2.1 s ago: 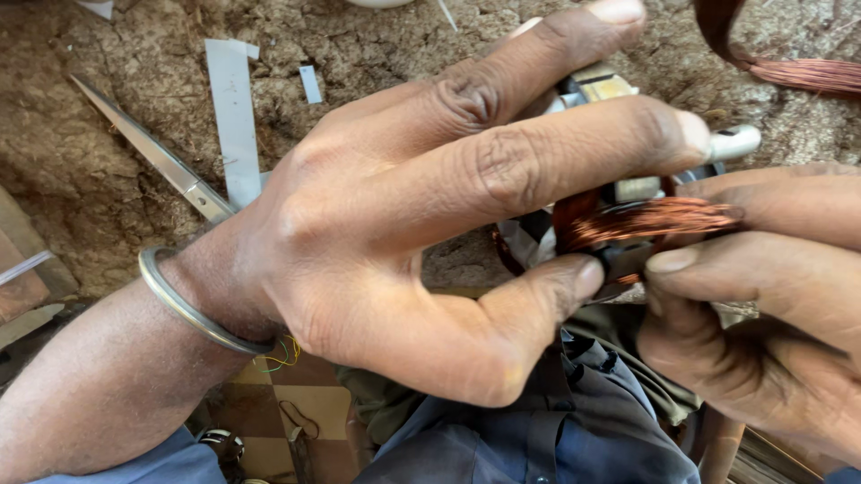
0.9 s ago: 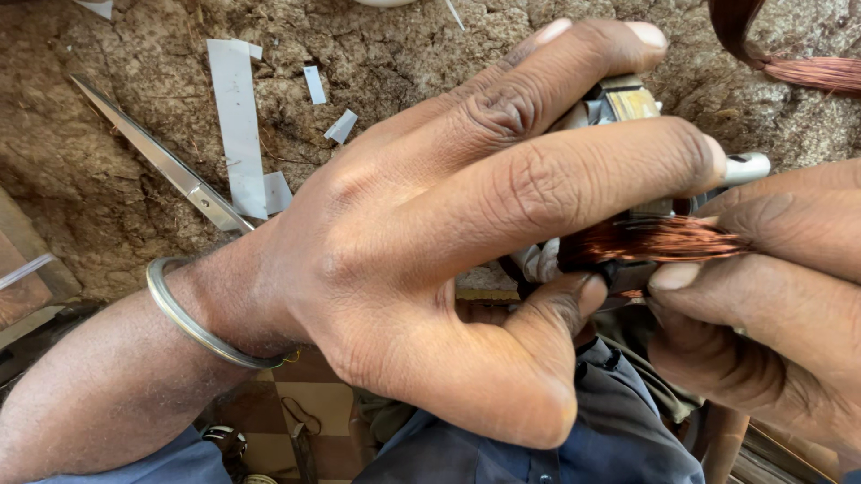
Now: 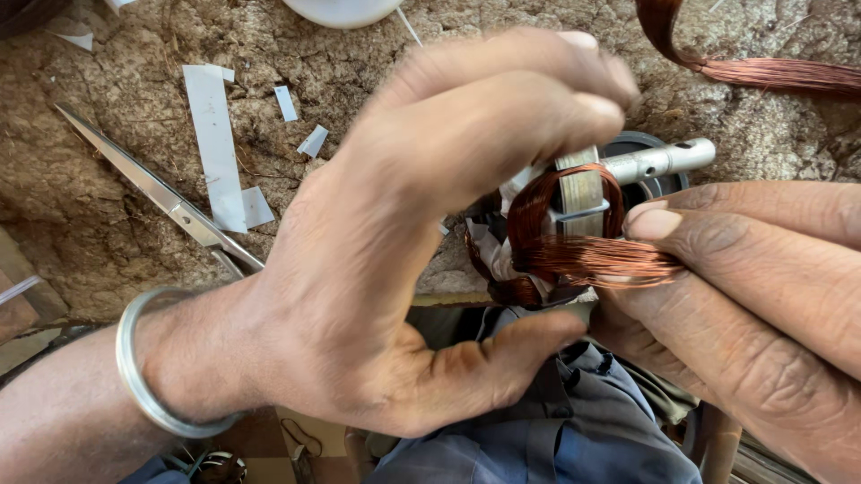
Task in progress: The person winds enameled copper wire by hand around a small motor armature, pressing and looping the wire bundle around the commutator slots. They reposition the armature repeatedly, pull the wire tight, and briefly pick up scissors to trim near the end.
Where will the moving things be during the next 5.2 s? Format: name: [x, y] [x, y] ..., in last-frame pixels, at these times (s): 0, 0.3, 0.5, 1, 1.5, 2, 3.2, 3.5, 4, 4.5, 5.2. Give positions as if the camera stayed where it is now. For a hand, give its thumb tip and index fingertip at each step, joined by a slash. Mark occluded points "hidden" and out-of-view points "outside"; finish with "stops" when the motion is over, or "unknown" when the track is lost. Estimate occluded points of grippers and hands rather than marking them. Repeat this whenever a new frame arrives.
motor armature with copper windings: [572, 215] [564, 202] [562, 208] [569, 204] [569, 203] [569, 206] [517, 160] [528, 162] [535, 157] [548, 176] [543, 187]
small white insulation paper piece: hidden hidden hidden hidden hidden [795, 204] [795, 204] [795, 204] [795, 204] [783, 215] [747, 364]
left hand: [551, 295]/[573, 126] [546, 305]/[580, 103] [544, 309]/[593, 111] [536, 298]/[584, 107] [533, 292]/[581, 106] [541, 300]/[582, 97] [783, 329]/outside unknown
right hand: [619, 319]/[612, 257] [616, 336]/[617, 277] [605, 345]/[611, 283] [583, 332]/[594, 260] [576, 329]/[597, 253] [574, 335]/[590, 278] [730, 372]/outside outside outside outside outside

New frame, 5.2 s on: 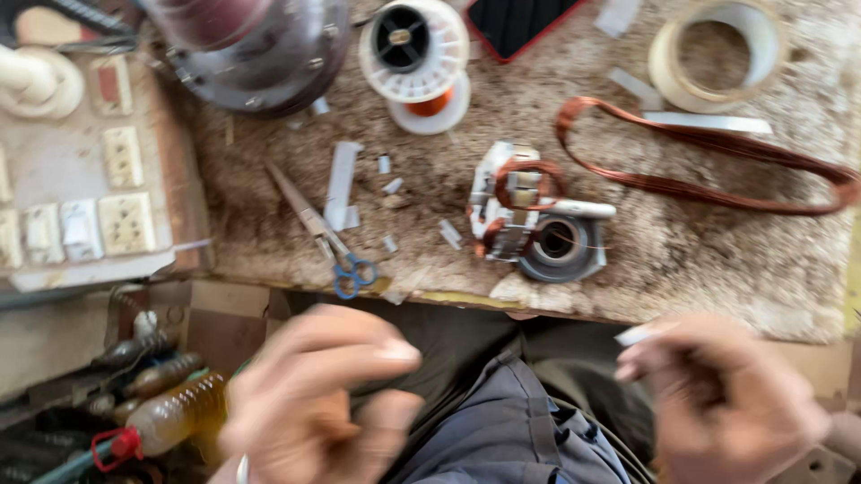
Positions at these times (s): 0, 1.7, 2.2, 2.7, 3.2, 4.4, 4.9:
blue-handled scissors: [320, 231] [320, 231] [320, 231] [363, 291] [410, 357] [411, 354] [403, 355]
small white insulation paper piece: [632, 335] hidden hidden hidden [374, 285] [379, 293] [379, 291]

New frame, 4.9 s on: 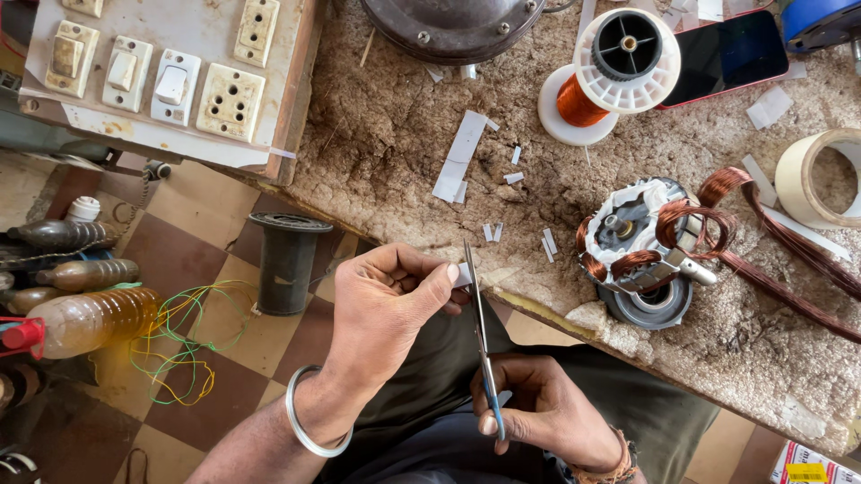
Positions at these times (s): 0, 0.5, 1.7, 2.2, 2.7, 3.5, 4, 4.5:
motor armature with copper windings: [638, 238] [638, 238] [638, 238] [638, 238] [638, 238] [638, 238] [657, 244] [648, 258]
blue-handled scissors: [484, 347] [485, 343] [417, 187] stops
small white insulation paper piece: [463, 274] [454, 276] [535, 349] [677, 404] [766, 438] outside [799, 223] [764, 205]
left hand: [449, 271]/[450, 272] [444, 272]/[444, 272] [488, 340]/[483, 333] [640, 412]/[644, 397] [755, 455]/[768, 437] [860, 318]/outside [781, 211]/outside [743, 196]/[803, 144]
right hand: [479, 423]/[484, 414] [481, 407]/[498, 411] [588, 399]/[621, 364] [687, 426]/[745, 402] [749, 458]/[803, 443] outside [806, 242]/[830, 210] [770, 228]/[787, 191]

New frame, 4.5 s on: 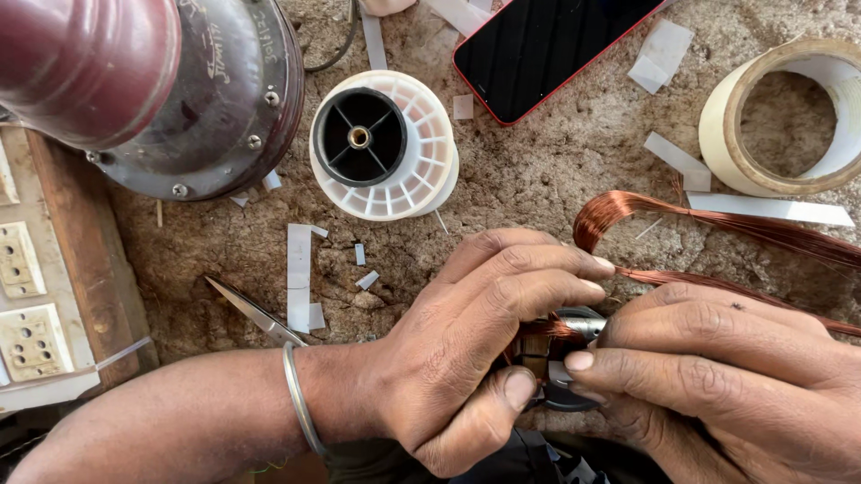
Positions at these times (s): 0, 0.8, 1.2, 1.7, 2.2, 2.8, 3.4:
right hand: [581, 400]/[580, 350] [584, 408]/[570, 361] [567, 403]/[560, 359] [603, 444]/[566, 357] [608, 455]/[559, 349] [610, 451]/[553, 353] [575, 410]/[550, 352]

